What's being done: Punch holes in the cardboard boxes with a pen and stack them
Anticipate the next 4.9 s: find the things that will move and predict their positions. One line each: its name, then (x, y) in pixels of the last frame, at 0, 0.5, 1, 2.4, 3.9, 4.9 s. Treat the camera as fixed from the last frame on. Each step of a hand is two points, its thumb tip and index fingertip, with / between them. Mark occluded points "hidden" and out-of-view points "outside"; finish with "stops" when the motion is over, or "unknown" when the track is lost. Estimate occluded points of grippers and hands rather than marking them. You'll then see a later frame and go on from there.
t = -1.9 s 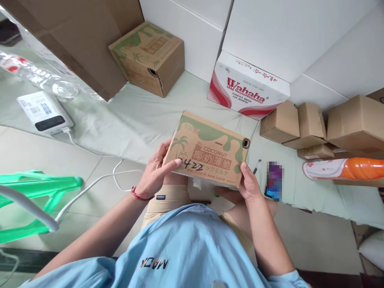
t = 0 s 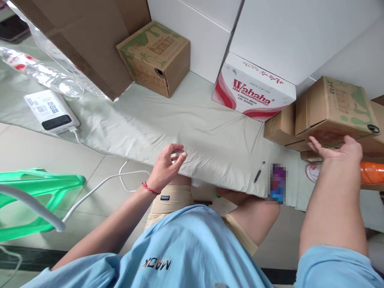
coconut-print cardboard box with handwritten numbers: (335, 112) (319, 112) stops
coconut-print cardboard box: (155, 58) (155, 58) (155, 58) (160, 59) (165, 63) (212, 150)
left hand: (186, 151)/(183, 148) (136, 62)/(126, 61) (146, 57)/(121, 38) (164, 80)/(161, 63) (161, 74)/(162, 58) (222, 197)/(233, 203)
right hand: (352, 133)/(345, 132) (267, 168)/(270, 167) (263, 182)/(265, 182) (260, 183)/(261, 183) stops

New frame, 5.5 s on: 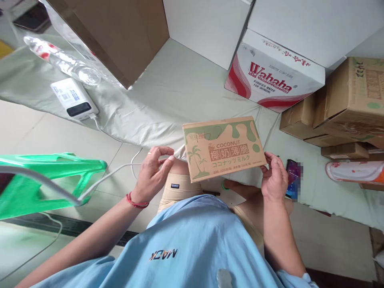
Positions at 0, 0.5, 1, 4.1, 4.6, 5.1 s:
coconut-print cardboard box: (224, 148) (234, 144) (241, 160) (257, 159) (244, 164) (225, 175)
left hand: (175, 158)/(178, 152) (197, 158)/(202, 141) (211, 181)/(213, 156) (197, 156)/(199, 149) (199, 163)/(199, 144) (170, 154)/(188, 150)
right hand: (274, 158)/(266, 154) (277, 158)/(267, 155) (284, 165)/(272, 159) (301, 177)/(287, 167) (295, 172)/(289, 158) (269, 208)/(290, 178)

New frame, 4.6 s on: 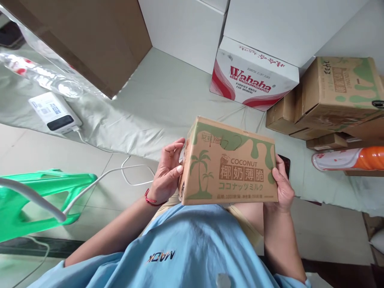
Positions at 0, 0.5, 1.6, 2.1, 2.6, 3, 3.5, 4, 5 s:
coconut-print cardboard box: (229, 162) (211, 175) (214, 153) (239, 148) (239, 149) (244, 146) stops
black and clear pen: hidden hidden hidden hidden (277, 160) (323, 186) (323, 195) (324, 192) (320, 197)
left hand: (184, 166)/(184, 147) (157, 159)/(177, 155) (183, 161)/(184, 122) (226, 187)/(229, 162) (243, 187)/(242, 188) (244, 183)/(261, 179) (249, 185)/(258, 180) stops
right hand: (278, 167)/(273, 153) (252, 202)/(266, 171) (251, 159)/(253, 149) (263, 157)/(264, 159) (261, 157)/(264, 167) (299, 178)/(297, 174) (277, 179)/(272, 178) (277, 175)/(274, 176) (270, 183)/(269, 184)

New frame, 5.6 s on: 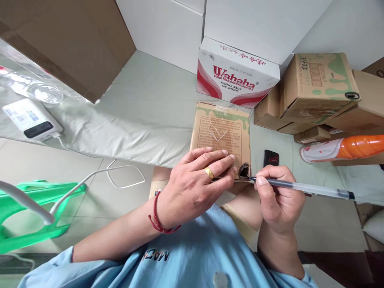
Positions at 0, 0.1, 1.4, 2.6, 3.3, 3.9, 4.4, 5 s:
black and clear pen: (301, 187) (303, 187) (296, 186) (307, 185) (308, 191) (309, 190) (301, 183) (298, 172)
right hand: (257, 177)/(255, 181) (260, 176)/(257, 181) (254, 177)/(252, 180) (264, 174)/(261, 178) (264, 176)/(261, 180) (265, 174)/(263, 177) (262, 167)/(260, 169) (270, 159)/(269, 157)

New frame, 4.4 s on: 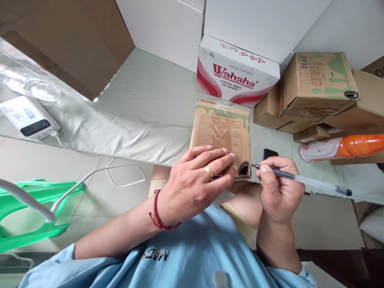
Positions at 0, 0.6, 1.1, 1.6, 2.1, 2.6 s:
black and clear pen: (301, 179) (299, 168) (254, 155) (259, 125) (259, 125) hidden
black smartphone: (271, 158) (271, 158) (271, 158) (276, 166) (281, 177) hidden
left hand: (229, 177)/(237, 171) (228, 178)/(238, 170) (225, 179)/(237, 169) (233, 178)/(244, 170) (232, 176)/(242, 170) (239, 172)/(246, 166)
right hand: (262, 165)/(260, 167) (269, 157)/(268, 155) (248, 158)/(250, 161) (260, 170)/(276, 169) (261, 179)/(275, 176) (254, 198)/(290, 173)

